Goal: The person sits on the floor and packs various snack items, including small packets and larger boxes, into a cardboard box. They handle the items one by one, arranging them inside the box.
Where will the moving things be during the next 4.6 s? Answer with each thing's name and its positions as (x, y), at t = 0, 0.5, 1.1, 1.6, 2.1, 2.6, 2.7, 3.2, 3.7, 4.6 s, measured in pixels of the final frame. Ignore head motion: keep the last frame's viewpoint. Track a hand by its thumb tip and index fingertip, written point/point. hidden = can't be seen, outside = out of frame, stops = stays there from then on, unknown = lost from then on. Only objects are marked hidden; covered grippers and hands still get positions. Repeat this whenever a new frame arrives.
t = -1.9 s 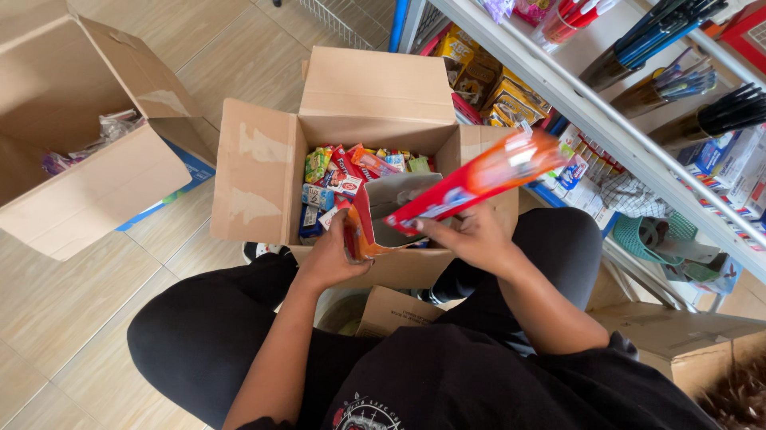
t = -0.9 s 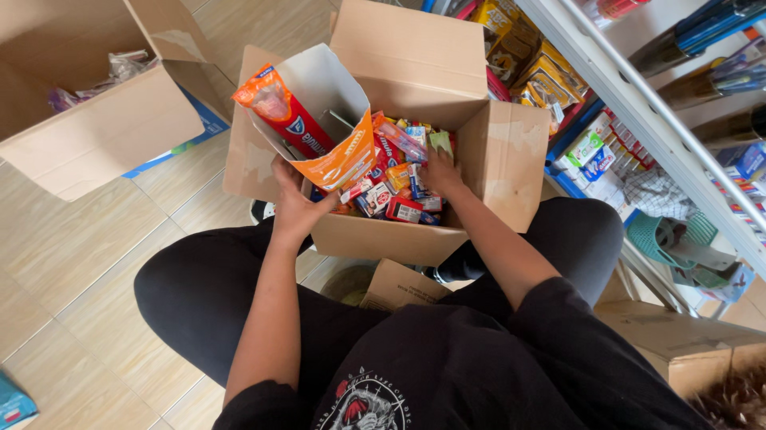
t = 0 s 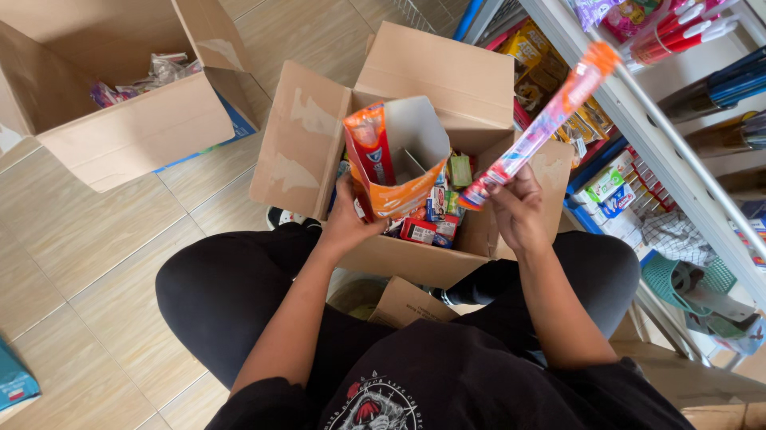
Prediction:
orange toothbrush display carton: (399, 165) (415, 189) (391, 172) (301, 127) (304, 127) (305, 126) (305, 125) (320, 121) (325, 126) (337, 133)
red and orange toothbrush pack: (372, 146) (401, 165) (366, 147) (259, 130) (268, 132) (268, 130) (268, 130) (277, 123) (273, 119) (292, 116)
red and orange toothbrush pack: (539, 129) (589, 143) (381, 149) (255, 105) (257, 95) (254, 86) (254, 86) (259, 93) (266, 107) (287, 111)
bunch of red Formula toothbrush packs: hidden hidden hidden (391, 157) (391, 157) (387, 166) (391, 172) (428, 163) (431, 184) (426, 196)
left hand: (385, 221)/(351, 174) (395, 235)/(368, 176) (383, 220)/(354, 171) (333, 183)/(275, 151) (339, 177)/(290, 153) (342, 177)/(287, 148) (342, 176)/(287, 146) (345, 179)/(295, 144) (347, 185)/(297, 150) (351, 191)/(308, 153)
right hand: (496, 186)/(502, 162) (473, 195)/(478, 180) (435, 180)/(441, 130) (417, 171)/(416, 158) (391, 190)/(402, 170) (385, 196)/(388, 193) (390, 193)/(388, 190) (432, 186)/(427, 174) (437, 202)/(440, 179) (428, 205)/(442, 182)

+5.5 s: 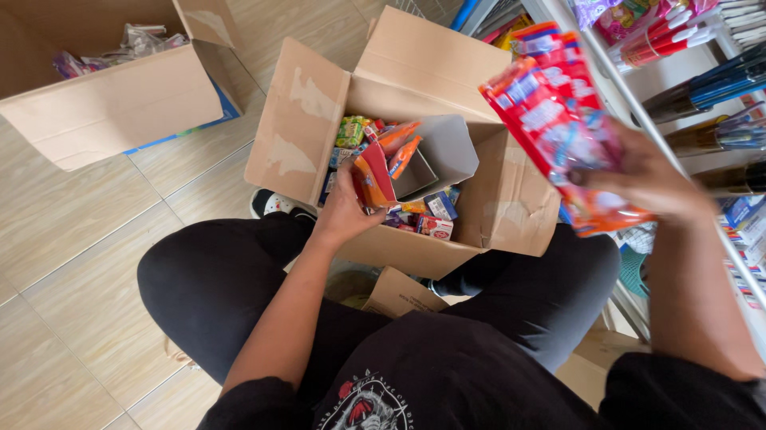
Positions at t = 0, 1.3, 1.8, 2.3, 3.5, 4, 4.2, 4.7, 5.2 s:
orange toothbrush display carton: (407, 165) (399, 187) (414, 179) (410, 179) (400, 186) (419, 206) (415, 204) (413, 193) (419, 184)
bunch of red Formula toothbrush packs: (563, 131) (509, 143) (479, 135) (466, 142) (462, 145) (508, 176) (504, 176) (479, 184) (473, 180)
left hand: (383, 209)/(350, 157) (394, 223)/(371, 166) (393, 220)/(368, 163) (390, 219)/(366, 164) (391, 224)/(370, 165) (382, 237)/(373, 174) (381, 241)/(370, 182) (383, 231)/(371, 170) (387, 226)/(373, 165)
right hand: (575, 180)/(571, 145) (470, 176)/(471, 160) (510, 124)/(509, 81) (541, 141)/(549, 97) (446, 190)/(446, 178) (600, 193)/(615, 191) (572, 217)/(596, 224) (467, 193)/(479, 155) (483, 166)/(492, 128)

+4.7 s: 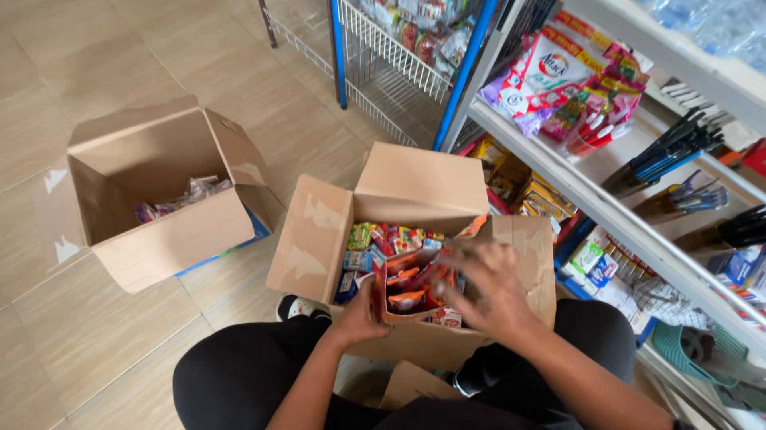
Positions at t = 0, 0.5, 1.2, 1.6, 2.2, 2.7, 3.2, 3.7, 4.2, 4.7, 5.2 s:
orange toothbrush display carton: (413, 289) (416, 280) (365, 254) (272, 223) (238, 217) (252, 211) (259, 210) (268, 213) (277, 206) (288, 208) (291, 210)
bunch of red Formula toothbrush packs: (425, 277) (426, 271) (360, 240) (251, 223) (205, 219) (230, 217) (239, 213) (243, 214) (256, 203) (273, 201) (276, 203)
bunch of red toothbrush packs: hidden hidden hidden hidden hidden (389, 273) (411, 238) (380, 258) (386, 253) (423, 247) (376, 251)
left hand: (389, 327)/(374, 272) (391, 323)/(374, 267) (365, 294)/(339, 254) (303, 269)/(287, 243) (286, 256)/(263, 231) (299, 250)/(287, 233) (303, 248)/(294, 232) (306, 248)/(300, 233) (310, 245)/(300, 229) (313, 244)/(298, 225) (316, 245)/(303, 228)
right hand: (439, 285)/(440, 253) (450, 260)/(447, 231) (493, 245)/(492, 222) (484, 262)/(483, 240) (402, 280)/(404, 272) (387, 284)/(398, 283) (423, 269)/(423, 261) (387, 292)/(389, 283) (396, 284)/(394, 277) (448, 266)/(446, 259) (389, 275)/(393, 260)

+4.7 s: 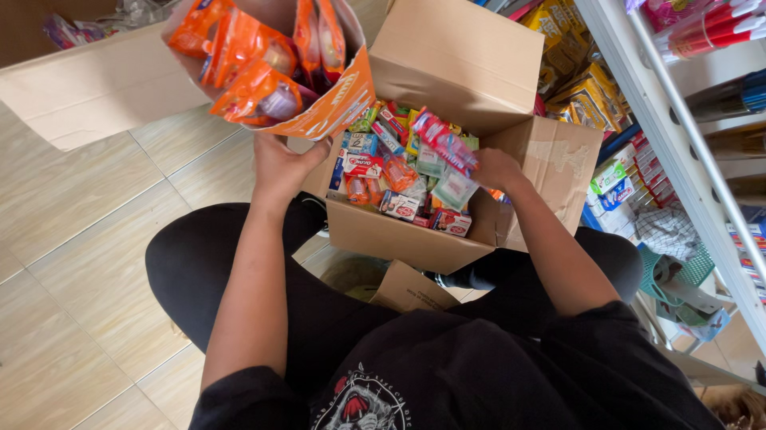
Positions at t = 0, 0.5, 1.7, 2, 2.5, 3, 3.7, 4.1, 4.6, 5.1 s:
orange toothbrush display carton: (293, 78) (297, 82) (401, 146) (412, 152) (426, 186) (426, 199) (425, 209) (424, 211) (427, 221) (432, 213)
bunch of red Formula toothbrush packs: (269, 62) (275, 66) (404, 144) (410, 143) (431, 166) (425, 186) hidden hidden hidden hidden
bunch of red toothbrush packs: (446, 146) (387, 141) (590, 124) (626, 137) (629, 141) (528, 134) (581, 169) (503, 205) (393, 214) (557, 179)
left hand: (328, 139)/(307, 107) (332, 141)/(314, 112) (371, 182)/(336, 114) (382, 203)/(358, 138) (397, 234)/(379, 171) (390, 246)/(385, 180) (387, 249)/(382, 179) (385, 246)/(382, 182) (390, 248)/(395, 189) (388, 248)/(386, 178)
right hand: (473, 173)/(470, 163) (399, 172)/(406, 154) (609, 215)/(610, 192) (658, 243)/(672, 196) (676, 239)/(689, 169) (556, 192)/(557, 165) (651, 228)/(652, 177) (607, 203)/(588, 187) (476, 214)/(454, 188) (626, 229)/(611, 156)

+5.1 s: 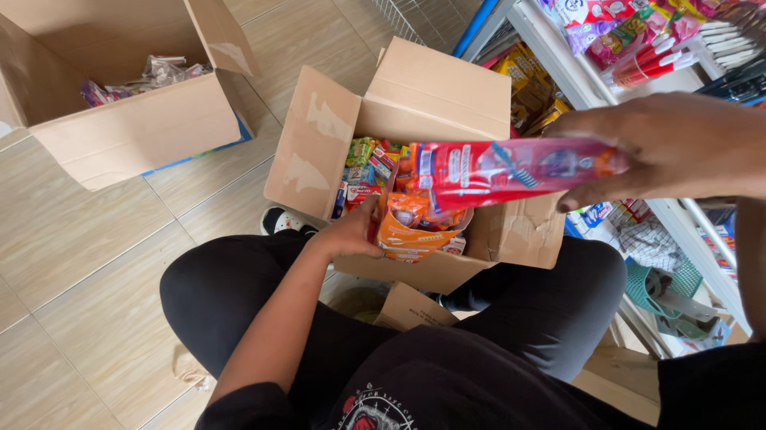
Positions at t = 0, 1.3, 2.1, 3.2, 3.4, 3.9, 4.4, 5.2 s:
orange toothbrush display carton: (419, 225) (402, 226) (416, 224) (421, 218) (420, 214) (417, 215) (414, 218) (326, 163)
bunch of red toothbrush packs: (509, 170) (461, 174) (447, 206) (423, 191) (422, 182) (424, 177) (405, 189) (306, 136)
red and purple Formula toothbrush pack: hidden (465, 157) hidden (520, 161) (571, 132) (525, 197) (440, 205) (497, 113)
left hand: (381, 257)/(377, 197) (381, 250)/(376, 192) (411, 247)/(392, 181) (411, 240)/(392, 179) (410, 238)/(392, 179) (406, 237)/(387, 179) (408, 241)/(389, 179) (339, 195)/(302, 146)
right hand: (564, 202)/(549, 150) (436, 212)/(443, 206) (472, 212)/(452, 166) (483, 191)/(490, 160) (515, 159)/(512, 151) (558, 205)/(533, 192) (460, 193)/(455, 192) unknown

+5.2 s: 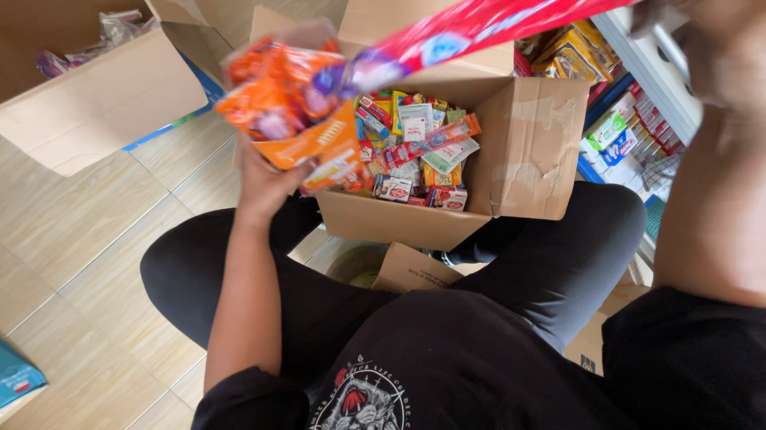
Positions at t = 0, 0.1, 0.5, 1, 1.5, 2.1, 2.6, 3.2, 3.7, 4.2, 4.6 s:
orange toothbrush display carton: (297, 125) (280, 118) (274, 115) (263, 111) (266, 114) (280, 112) (287, 110) (360, 168) (370, 185) (375, 191) (375, 192)
bunch of red toothbrush packs: (269, 96) (248, 87) (233, 72) (216, 69) (233, 69) (251, 61) (260, 55) (362, 116) (347, 122) (361, 120) (354, 122)
red and purple Formula toothbrush pack: (491, 49) (500, 31) (423, 132) (386, 108) (386, 108) (386, 108) (386, 108) hidden hidden hidden hidden
pair of red Formula toothbrush packs: hidden hidden hidden hidden hidden (361, 163) (400, 161) (531, 108) (416, 112) (416, 110) (380, 103)
left hand: (317, 162)/(267, 108) (296, 152)/(239, 104) (287, 142)/(237, 102) (279, 135)/(233, 102) (284, 136)/(228, 94) (291, 133)/(242, 94) (295, 130)/(244, 90) (351, 185)/(322, 128) (358, 198)/(340, 131) (363, 202)/(348, 132) (364, 203)/(348, 133)

